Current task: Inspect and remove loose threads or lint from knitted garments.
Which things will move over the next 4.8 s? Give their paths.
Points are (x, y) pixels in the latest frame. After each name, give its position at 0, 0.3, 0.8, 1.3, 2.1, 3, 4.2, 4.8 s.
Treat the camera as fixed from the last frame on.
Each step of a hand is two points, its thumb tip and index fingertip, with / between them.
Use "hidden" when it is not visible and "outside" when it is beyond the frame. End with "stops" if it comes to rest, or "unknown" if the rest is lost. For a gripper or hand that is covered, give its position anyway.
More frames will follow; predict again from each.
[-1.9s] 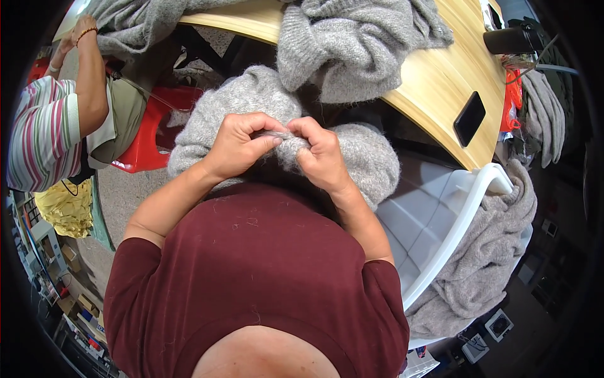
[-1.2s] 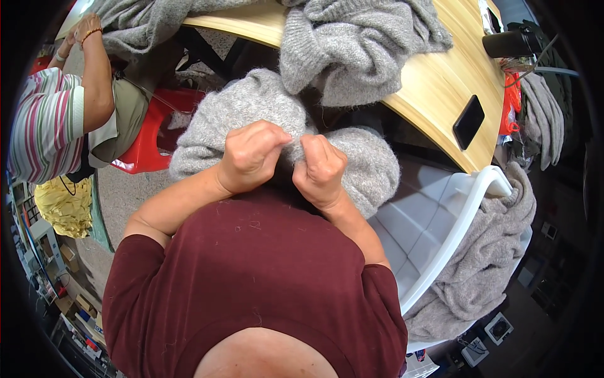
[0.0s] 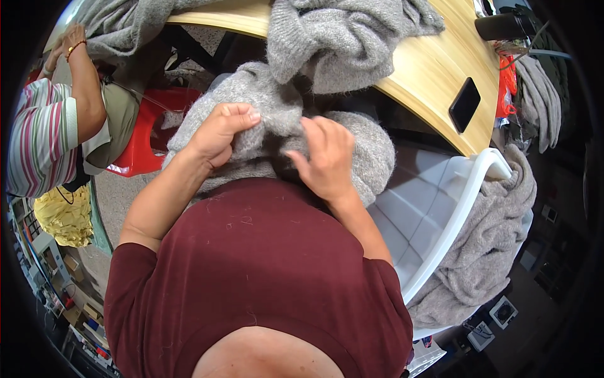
grey knitted cardigan: (278, 134) (284, 136) (283, 135) (282, 134) (281, 137) (282, 140) (556, 103) (477, 244)
left hand: (260, 115)/(263, 120) (255, 103)/(259, 108) (291, 134)/(286, 139) (280, 142)/(279, 141) (269, 144)/(272, 140) (237, 168)/(245, 132) (561, 264)/(572, 238) (418, 103)/(458, 89)
right hand: (303, 145)/(303, 129) (340, 166)/(344, 145) (302, 153)/(295, 148) (295, 149)/(290, 143) (292, 147)/(284, 136) (349, 155)/(360, 141) (321, 161)/(326, 152) (340, 173)/(344, 171)

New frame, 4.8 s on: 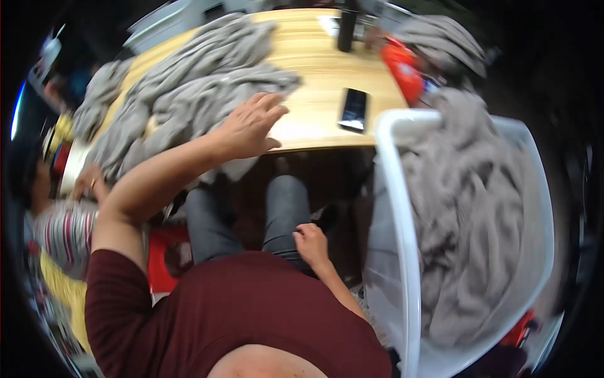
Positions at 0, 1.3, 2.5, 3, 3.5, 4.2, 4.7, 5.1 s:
grey knitted cardigan: (203, 112) (202, 185) (195, 193) (171, 202) (200, 213) (236, 221) (230, 211) (227, 209)
left hand: (274, 140)/(285, 108) (206, 214)/(200, 205) (188, 206)/(193, 204) (84, 230)/(87, 215) (161, 226)/(165, 219) (236, 225)/(234, 206) (218, 220)/(217, 211) (204, 211)/(203, 213)
right hand: (296, 232)/(299, 229) (271, 208)/(263, 198) (237, 185)/(232, 174) (283, 226)/(274, 212) (313, 184)/(316, 163) (332, 235)/(346, 219) (310, 205)/(318, 195) (306, 211)/(309, 192)

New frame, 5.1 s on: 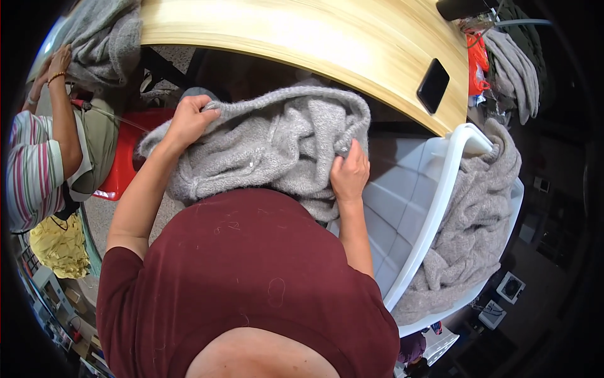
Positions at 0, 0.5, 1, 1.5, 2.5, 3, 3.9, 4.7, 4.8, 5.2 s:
grey knitted cardigan: (278, 146) (268, 141) (270, 133) (270, 133) (270, 135) (265, 137) (266, 138) (261, 142) (259, 136) (263, 136)
left hand: (215, 114)/(212, 116) (219, 116)/(213, 116) (246, 129)/(245, 134) (242, 135)/(249, 130) (225, 137)/(237, 130) (228, 142)/(234, 135) (237, 130)/(241, 123) (243, 133)/(242, 138) (234, 119)/(235, 123) (232, 114)/(232, 116)
right hand: (340, 157)/(354, 139) (340, 149)/(351, 135) (266, 148)/(258, 135) (260, 144)/(252, 138) (256, 144)/(255, 139) (256, 146)/(254, 139) (284, 128)/(283, 119) (262, 125)/(268, 118) (273, 131)/(280, 117) (306, 145)/(303, 129)

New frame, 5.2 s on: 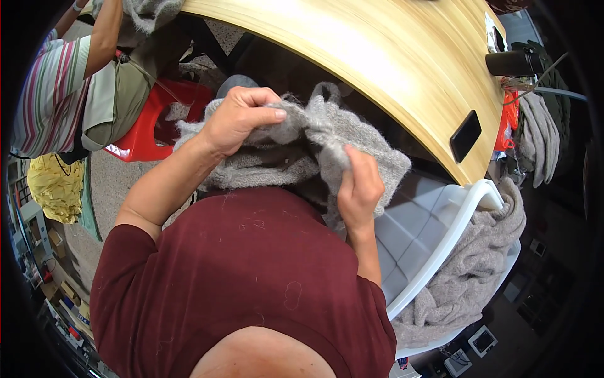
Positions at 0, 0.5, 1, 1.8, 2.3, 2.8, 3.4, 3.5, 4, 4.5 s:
grey knitted cardigan: (307, 144) (308, 144) (306, 142) (305, 143) (307, 142) (300, 138) (296, 143) (294, 143) (293, 140) (275, 140)
left hand: (284, 113)/(283, 116) (294, 148)/(293, 148) (287, 151)/(291, 144) (279, 144)/(283, 140) (282, 148)/(289, 148) (264, 128)/(270, 122) (287, 144)/(283, 146) (284, 131)/(282, 133) (288, 115)/(288, 115) (284, 95)/(281, 98)
right hand: (343, 164)/(346, 148) (306, 160)/(302, 155) (306, 152)/(300, 148) (300, 152)/(295, 144) (306, 154)/(303, 148) (326, 140)/(325, 128) (293, 143)/(296, 137) (301, 146)/(304, 138) (304, 153)/(305, 135) (341, 157)/(340, 146)

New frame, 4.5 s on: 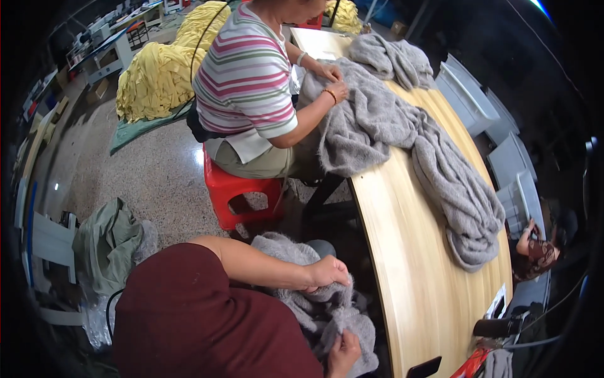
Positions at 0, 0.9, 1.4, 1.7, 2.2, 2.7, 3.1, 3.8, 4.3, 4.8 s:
grey knitted cardigan: (316, 298) (344, 317) (343, 314) (319, 305) (319, 297) (328, 300) (327, 301) (324, 301) (326, 305) (328, 310)
left hand: (349, 283)/(346, 283) (345, 289)/(344, 289) (339, 307)/(338, 309) (330, 310)/(332, 307) (330, 306)/(333, 304) (338, 301)/(338, 299) (335, 301)/(336, 298) (337, 298)/(335, 296) (335, 304)/(334, 304) (339, 309)/(340, 309)
right hand: (340, 336)/(343, 330) (338, 345)/(349, 339) (334, 321)/(340, 317) (334, 322)/(335, 312) (336, 317)/(336, 308) (335, 314)/(337, 306) (333, 314)/(335, 306) (329, 308)/(334, 303) (333, 312)/(332, 308) (335, 314)/(333, 312)

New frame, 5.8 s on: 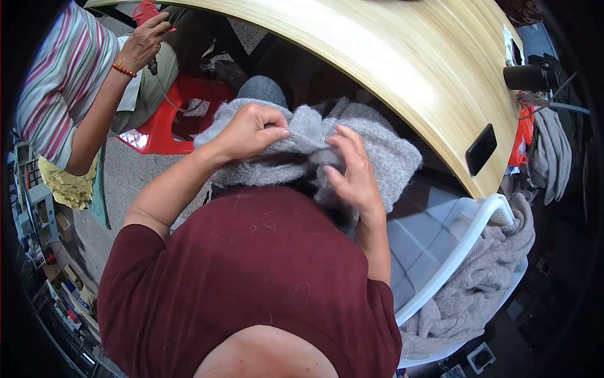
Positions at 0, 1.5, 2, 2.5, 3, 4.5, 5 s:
grey knitted cardigan: (310, 146) (313, 150) (323, 149) (325, 151) (323, 156) (319, 161) (313, 154)
left hand: (285, 137)/(282, 135) (290, 133)/(291, 136) (268, 99)/(272, 101) (269, 101)/(274, 100) (309, 153)/(311, 153) (293, 165)/(300, 166) (243, 166)/(257, 140)
right hand: (338, 160)/(336, 138) (316, 145)/(323, 140) (348, 165)/(350, 156) (326, 171)/(332, 155) (318, 175)/(315, 171) (316, 167)/(311, 161) (349, 177)/(350, 166)

